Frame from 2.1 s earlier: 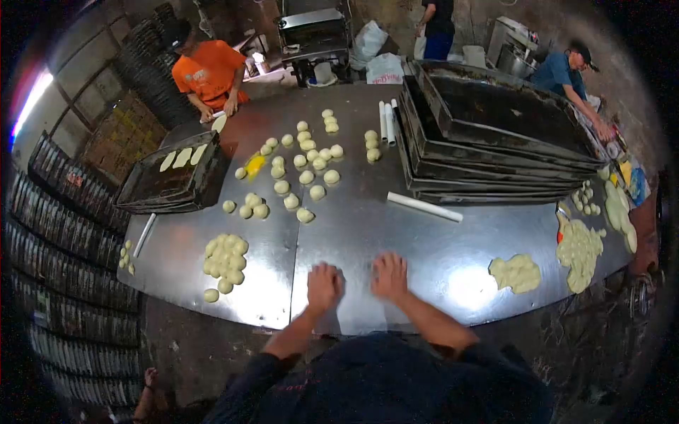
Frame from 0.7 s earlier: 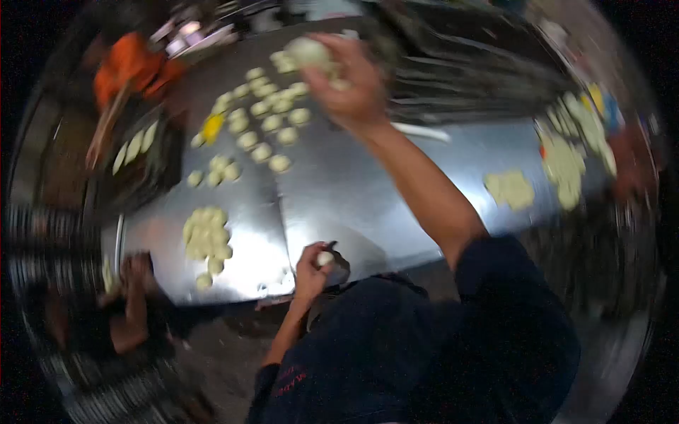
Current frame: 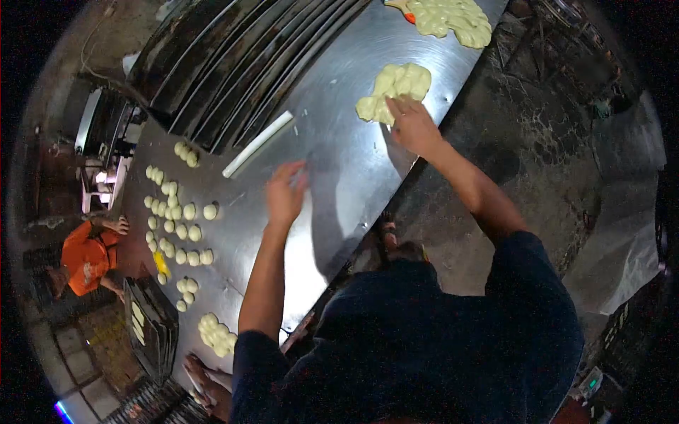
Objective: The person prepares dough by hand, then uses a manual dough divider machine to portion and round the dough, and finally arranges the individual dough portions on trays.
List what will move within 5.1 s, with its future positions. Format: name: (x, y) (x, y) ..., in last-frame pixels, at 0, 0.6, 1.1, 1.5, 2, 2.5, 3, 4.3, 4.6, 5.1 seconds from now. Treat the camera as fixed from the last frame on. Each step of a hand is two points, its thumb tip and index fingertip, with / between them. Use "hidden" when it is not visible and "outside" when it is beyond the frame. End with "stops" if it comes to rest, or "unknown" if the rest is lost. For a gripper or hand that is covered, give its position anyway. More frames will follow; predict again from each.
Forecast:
dough portion: hidden hidden (290, 230) (261, 309) hidden hidden hidden hidden hidden hidden
dough portion: hidden hidden (308, 260) (349, 199) (327, 208) (306, 217) (286, 225) hidden hidden hidden
left hand: (303, 177)/(302, 163) (352, 126)/(358, 113) (281, 223)/(285, 216) (277, 309)/(271, 307) (285, 279)/(281, 280) (283, 272)/(278, 270) (281, 279)/(275, 276) (234, 264)/(226, 260) (302, 266)/(291, 257) (319, 304)/(315, 298)
right hand: (397, 127)/(391, 97) (384, 110)/(390, 97) (317, 253)/(317, 250) (346, 207)/(340, 191) (308, 223)/(309, 217) (290, 238)/(285, 235) (290, 234)/(287, 232) (415, 108)/(428, 94) (399, 94)/(405, 81) (404, 94)/(418, 79)

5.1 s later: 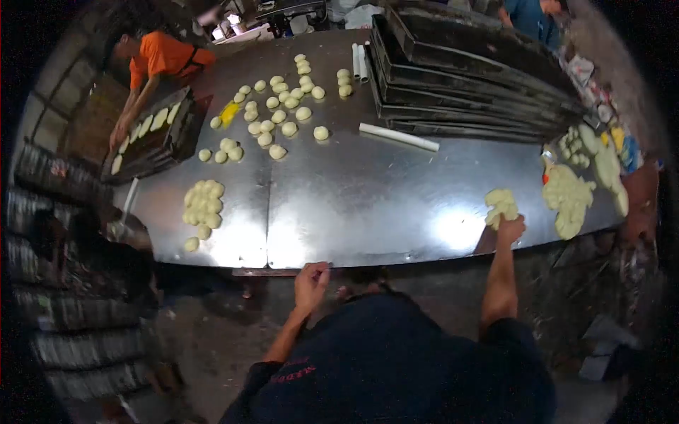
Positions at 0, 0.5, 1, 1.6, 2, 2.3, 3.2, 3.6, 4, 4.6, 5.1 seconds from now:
dough portion: hidden hidden hidden (615, 255) (536, 205) (488, 197) hidden hidden hidden hidden hidden
left hand: (327, 272)/(326, 265) (401, 240)/(399, 236) (517, 239)/(520, 224) (510, 243)/(520, 224) (514, 181)/(518, 196) (469, 172)/(482, 182) (383, 220)/(375, 214) (386, 226)/(381, 222) (389, 239)/(385, 236) (419, 180)/(425, 191) (380, 222)/(371, 221)
right hand: (501, 214)/(517, 215) (500, 219)/(519, 210) (517, 243)/(519, 235) (612, 248)/(612, 243) (527, 206)/(531, 201) (492, 201)/(500, 195) (431, 208)/(431, 195) (436, 216)/(436, 209) (437, 228)/(439, 223) (430, 186)/(431, 179) (425, 219)/(429, 213)

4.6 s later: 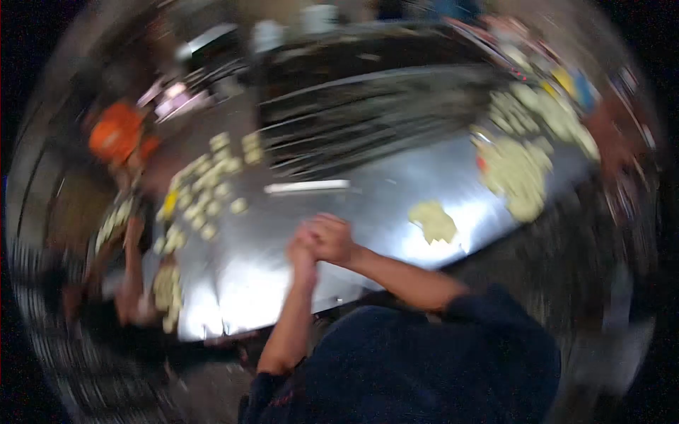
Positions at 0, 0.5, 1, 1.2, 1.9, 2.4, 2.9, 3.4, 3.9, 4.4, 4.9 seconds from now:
small dough slab: (433, 220) (433, 220) (433, 220) (433, 220) (433, 220) (426, 212) (421, 210) (424, 214) (427, 219) stops
dough portion: hidden hidden (354, 243) (358, 277) hidden hidden hidden hidden hidden hidden hidden
round dough ball: hidden hidden (288, 277) (278, 274) (231, 261) hidden hidden hidden hidden hidden hidden
dough portion: hidden hidden hidden hidden hidden hidden (483, 274) (435, 276) (380, 277) hidden hidden
left hand: (307, 233)/(318, 240) (303, 273)/(296, 274) (294, 276)/(292, 274) (307, 301)/(303, 300) (241, 258)/(232, 252) (411, 212)/(412, 206) (443, 235)/(444, 213) (392, 192)/(405, 220) (258, 306)/(257, 313) (281, 288)/(274, 287) (304, 280)/(301, 278)
right hand: (310, 239)/(309, 231) (343, 259)/(347, 252) (348, 251)/(349, 249) (347, 266)/(349, 260) (269, 245)/(265, 237) (423, 230)/(451, 206) (489, 279)/(485, 267) (398, 206)/(399, 191) (386, 259)/(386, 249) (367, 250)/(368, 245) (345, 269)/(344, 264)

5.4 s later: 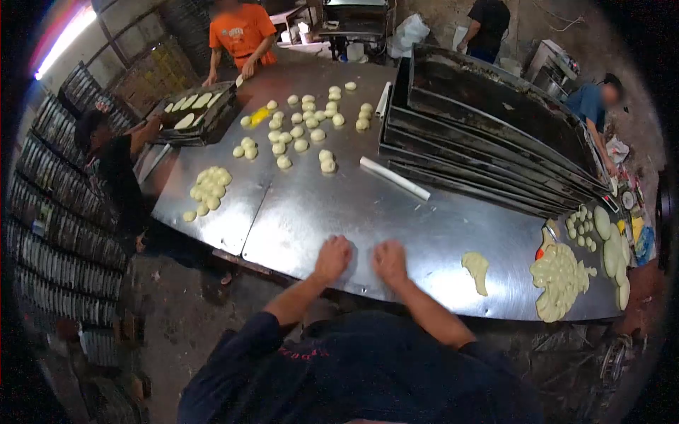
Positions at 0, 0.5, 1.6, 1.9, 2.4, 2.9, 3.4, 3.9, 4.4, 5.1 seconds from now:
small dough slab: (476, 269) (476, 269) (476, 264) (451, 265) (460, 286) (447, 271) (408, 271) (389, 268) (353, 163) hidden
round dough ball: hidden hidden hidden hidden hidden hidden hidden hidden (328, 273) (310, 61)
left hand: (347, 257)/(345, 255) (338, 273)/(335, 269) (350, 194)/(347, 184) (452, 241)/(449, 243) (308, 237)/(300, 237) (318, 249)/(313, 246) (341, 263)/(339, 261) (356, 276)/(351, 274) (331, 278)/(332, 262) (321, 66)/(313, 58)
right hand: (377, 260)/(381, 256) (385, 274)/(389, 269) (477, 271)/(487, 249) (454, 268)/(459, 246) (457, 286)/(457, 277) (438, 254)/(438, 248) (402, 263)/(405, 258) (385, 264)/(389, 260) (357, 172)/(360, 154) (389, 257)/(389, 253)

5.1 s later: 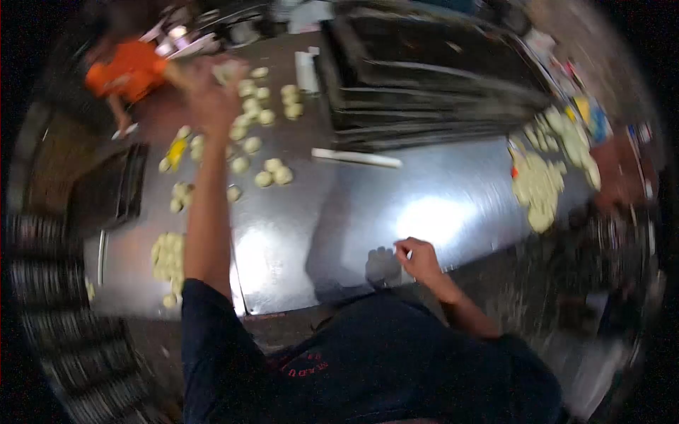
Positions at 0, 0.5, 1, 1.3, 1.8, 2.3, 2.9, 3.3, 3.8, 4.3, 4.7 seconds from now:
dough portion: hidden hidden hidden (512, 229) (455, 220) (432, 249) (461, 200) (470, 169) hidden hidden hidden
left hand: (242, 73)/(227, 66) (348, 187)/(348, 186) (448, 232)/(443, 228) (447, 238)/(441, 233) (457, 191)/(447, 192) (383, 240)/(372, 256) (443, 185)/(445, 185) (482, 209)/(477, 216) (397, 230)/(387, 228) (394, 223)/(388, 223) (398, 240)/(393, 236)
right hand: (398, 248)/(396, 243) (506, 224)/(515, 216) (521, 191)/(529, 188) (509, 232)/(509, 232) (454, 231)/(450, 215) (475, 239)/(465, 237) (475, 202)/(480, 189) (462, 171)/(462, 164) (453, 219)/(456, 214) (440, 209)/(443, 208) (440, 223)/(443, 220)

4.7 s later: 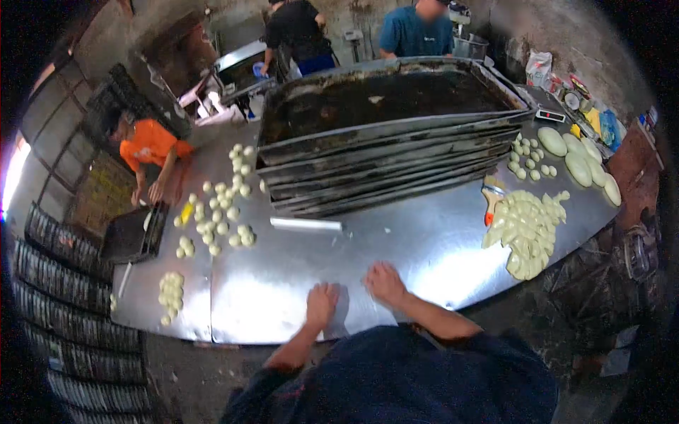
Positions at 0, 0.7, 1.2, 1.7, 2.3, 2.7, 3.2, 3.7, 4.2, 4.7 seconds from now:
dough portion: hidden hidden hidden (314, 317) (287, 297) (268, 280) hidden hidden hidden hidden
dough portion: hidden hidden hidden hidden hidden hidden hidden (498, 265) (363, 264) (395, 261)
left hand: (332, 298)/(328, 294) (323, 287)/(323, 293) (300, 298)/(298, 293) (320, 311)/(315, 306) (325, 321)/(324, 310) (270, 284)/(267, 275) (338, 269)/(338, 262) (407, 279)/(406, 278) (335, 251)/(350, 260) (319, 280)/(312, 281)
right hand: (373, 282)/(376, 279) (400, 240)/(404, 241) (386, 266)/(389, 262) (381, 292)/(383, 286) (296, 271)/(293, 259) (267, 250)/(267, 239) (499, 270)/(504, 260) (496, 267)/(500, 261) (381, 261)/(370, 252) (396, 259)/(400, 255)

